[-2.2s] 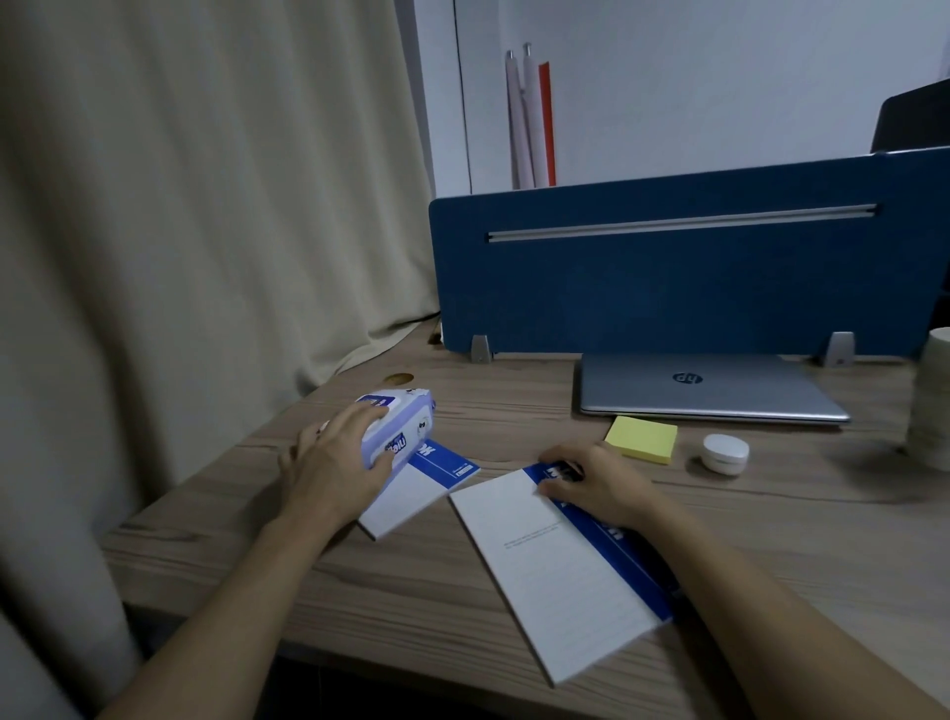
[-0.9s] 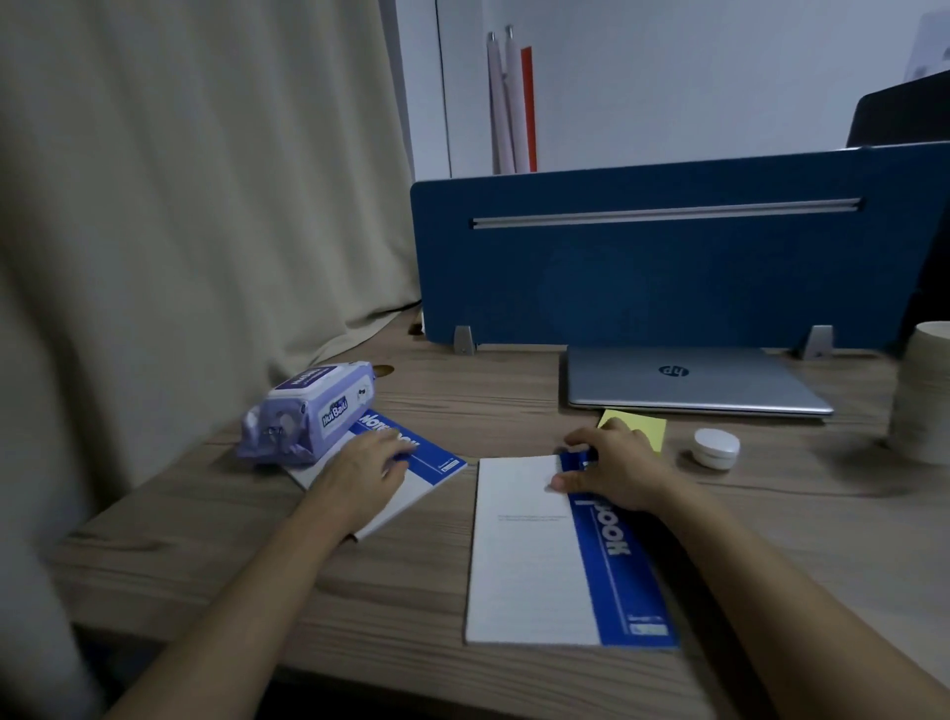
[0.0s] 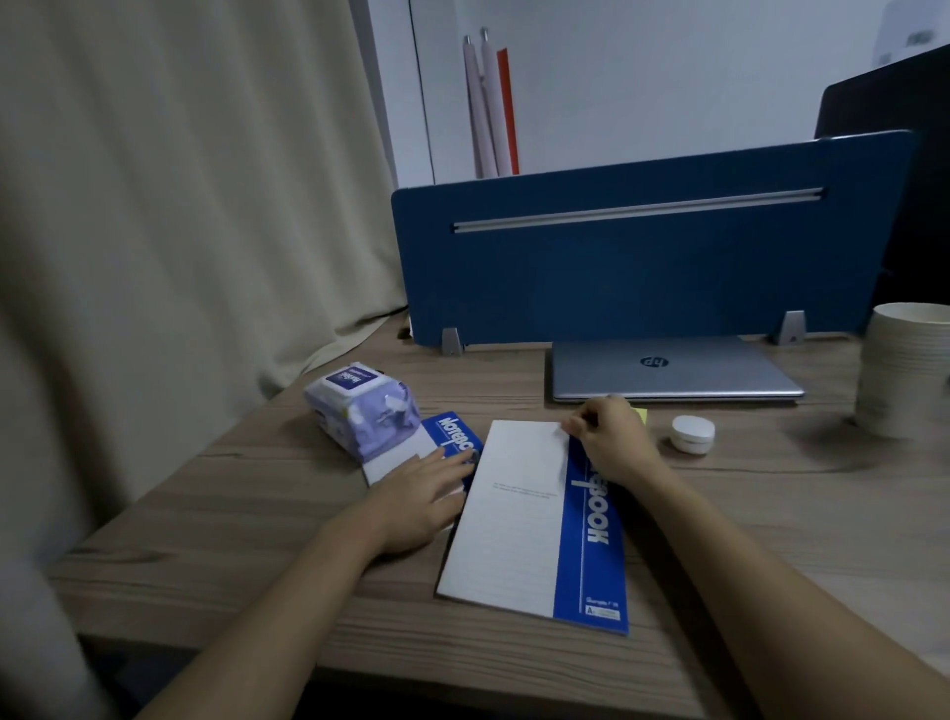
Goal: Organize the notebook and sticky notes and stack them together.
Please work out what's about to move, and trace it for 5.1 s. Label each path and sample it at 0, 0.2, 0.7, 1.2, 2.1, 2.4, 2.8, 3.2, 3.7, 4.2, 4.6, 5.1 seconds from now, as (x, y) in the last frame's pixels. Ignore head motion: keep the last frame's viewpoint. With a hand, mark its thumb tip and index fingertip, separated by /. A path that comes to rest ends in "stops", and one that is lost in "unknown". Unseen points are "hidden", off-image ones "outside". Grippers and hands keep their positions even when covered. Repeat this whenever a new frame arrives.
white and blue notebook: (539, 517) (558, 509) (555, 522) (557, 517) (514, 499) (487, 495) (475, 474) (476, 468) (491, 448) (493, 438) (492, 426) (504, 397)
white and blue notebook: (423, 463) (460, 461) (469, 464) (466, 464) (457, 450) (471, 420) (484, 405) (485, 401) hidden hidden hidden hidden
left hand: (472, 490)/(485, 454) (500, 483)/(522, 461) (485, 459)/(497, 437) (484, 472)/(496, 458) (449, 451)/(442, 425) (446, 444)/(442, 417) (450, 432)/(448, 407) (446, 422)/(448, 409) (461, 457)/(456, 437) (476, 485)/(469, 455) (472, 467)/(462, 450) (467, 422)/(467, 413)
right hand: (564, 415)/(574, 429) (587, 405)/(594, 415) (609, 431)/(581, 414) (593, 455)/(583, 436) (539, 486)/(532, 451) (510, 477)/(500, 445) (502, 452)/(495, 431) (503, 508)/(492, 445) (518, 496)/(518, 456) (541, 473)/(528, 452) (541, 452)/(542, 441) (538, 427)/(538, 423)

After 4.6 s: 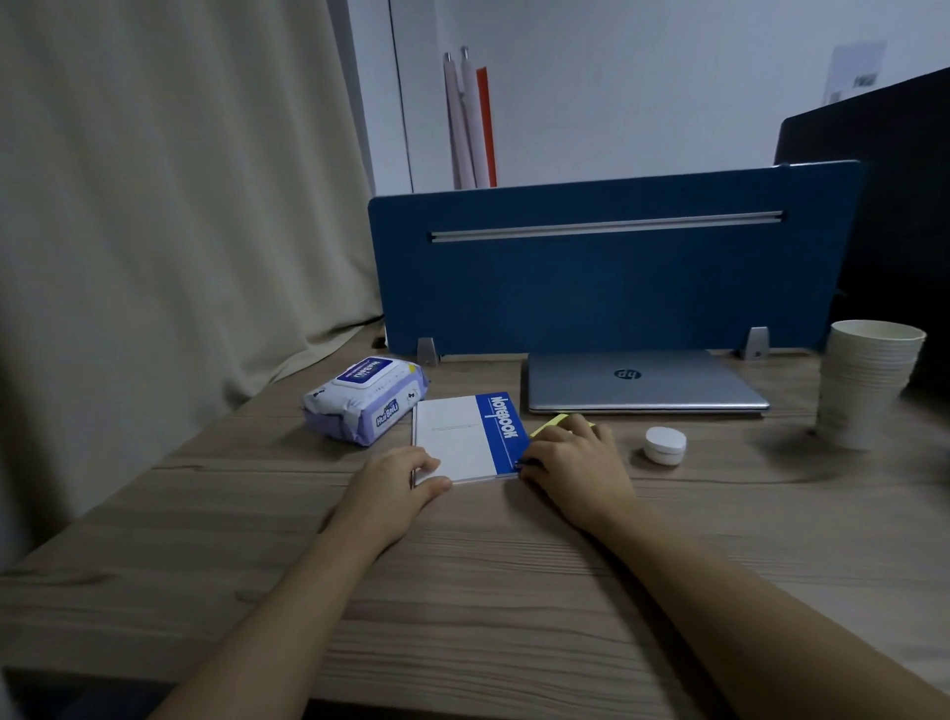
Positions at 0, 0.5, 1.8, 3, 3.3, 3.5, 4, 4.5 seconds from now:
white and blue notebook: (468, 436) (480, 407) (479, 390) stops
yellow sticky note pad: (557, 425) (557, 425) (564, 428) (498, 394) (489, 387) (491, 386) stops
left hand: (447, 478)/(437, 461) (443, 433)/(443, 423) (469, 448)/(472, 433) (455, 414)/(454, 396) (453, 410)/(453, 403) stops
right hand: (517, 464)/(518, 452) (515, 438)/(515, 434) (548, 450)/(572, 420) (508, 424)/(508, 390) (506, 398)/(500, 394) (506, 394)/(506, 397) (497, 398)/(491, 397) (513, 404)/(511, 391)

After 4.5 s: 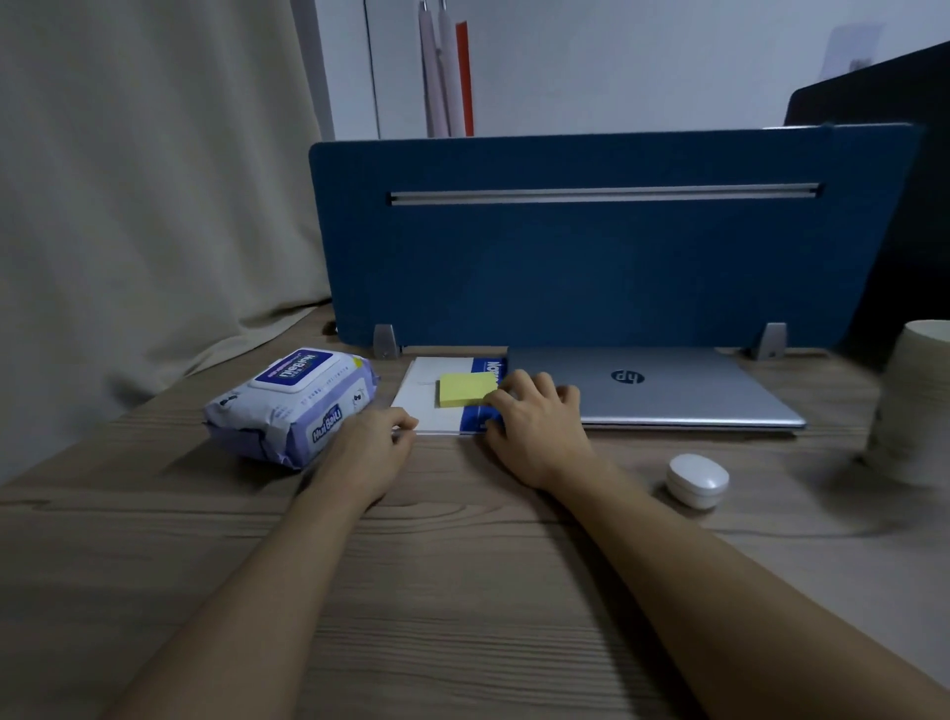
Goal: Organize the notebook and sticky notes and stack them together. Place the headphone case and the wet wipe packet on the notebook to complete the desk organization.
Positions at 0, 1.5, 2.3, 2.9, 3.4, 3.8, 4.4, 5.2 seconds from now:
purple wet wipe packet: (292, 405) (292, 405) (292, 405) (302, 398) (326, 390) (352, 375) (363, 362) (358, 360)
white headphone case: (696, 481) (535, 459) (474, 410) stops
left hand: (409, 425)/(413, 415) (400, 455)/(397, 403) (407, 440)/(410, 407) (307, 435)/(277, 390) (349, 417)/(284, 368) (379, 405)/(322, 353) (391, 385)/(342, 341) (622, 574)/(589, 491)
right hand: (487, 415)/(485, 397) (509, 481)/(531, 442) (459, 416)/(483, 397) (509, 435)/(518, 422) (513, 422)/(515, 412) (519, 402)/(524, 399) (520, 389)/(526, 388) (749, 534)/(741, 506)

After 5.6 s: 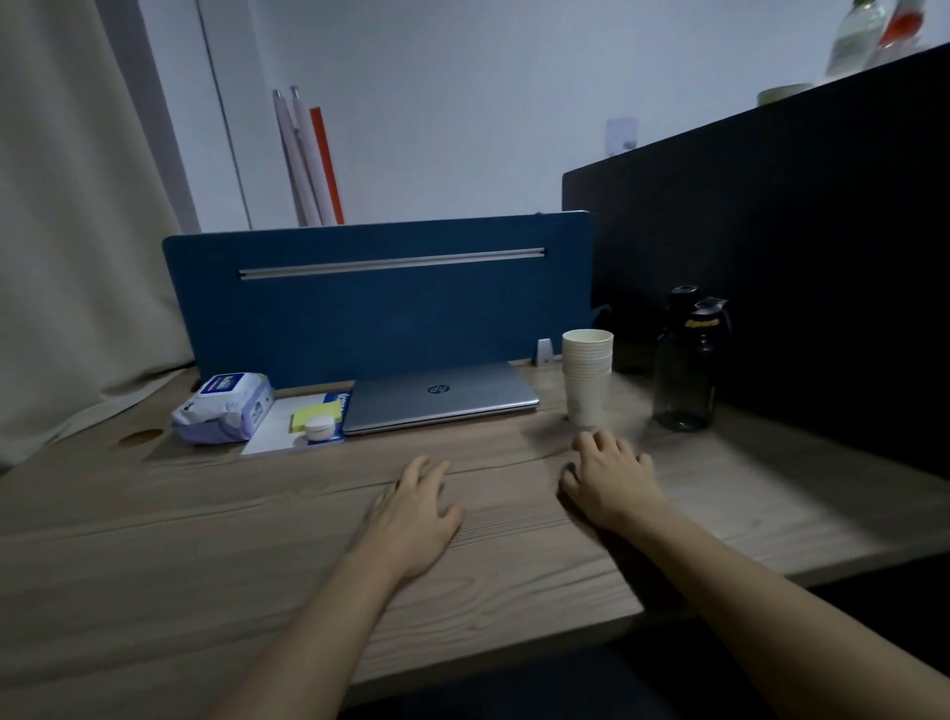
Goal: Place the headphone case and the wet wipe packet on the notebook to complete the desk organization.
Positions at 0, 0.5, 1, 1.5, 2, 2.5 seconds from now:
stack of paper cups: (586, 379) (586, 377) (560, 364) (532, 343) (524, 338) (523, 339)
left hand: (461, 499)/(448, 457) (498, 454)/(486, 418) (496, 410)/(490, 388) (496, 387)/(486, 395) (496, 387)/(487, 392) (496, 391)/(486, 372)
right hand: (564, 465)/(576, 452) (576, 431)/(604, 410) (546, 397)/(567, 385) (521, 375)/(538, 366) (516, 367)/(531, 366) (531, 382)/(544, 371)

